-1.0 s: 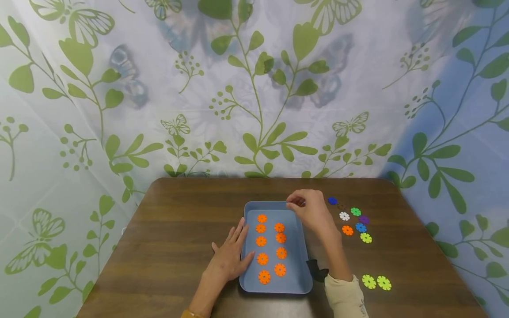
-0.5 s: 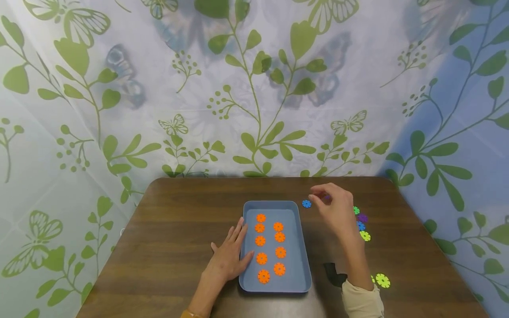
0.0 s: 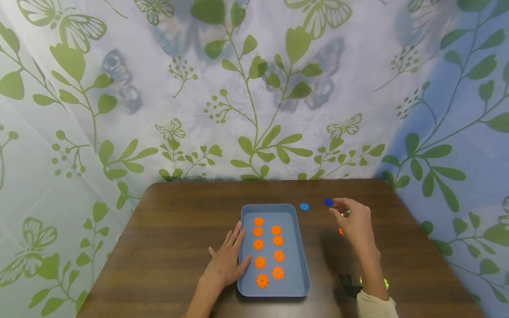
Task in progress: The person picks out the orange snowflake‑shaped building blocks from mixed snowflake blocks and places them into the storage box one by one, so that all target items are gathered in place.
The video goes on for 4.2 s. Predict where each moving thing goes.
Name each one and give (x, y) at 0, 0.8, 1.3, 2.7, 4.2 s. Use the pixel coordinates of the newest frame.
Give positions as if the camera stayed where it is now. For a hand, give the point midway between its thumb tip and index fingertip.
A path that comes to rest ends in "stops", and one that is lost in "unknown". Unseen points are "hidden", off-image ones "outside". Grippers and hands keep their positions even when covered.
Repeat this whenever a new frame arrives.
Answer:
orange snowflake block: (341, 231) (344, 230) (343, 232) (335, 216) (278, 208)
right hand: (337, 207) (347, 230) (348, 233) (339, 214) (283, 205)

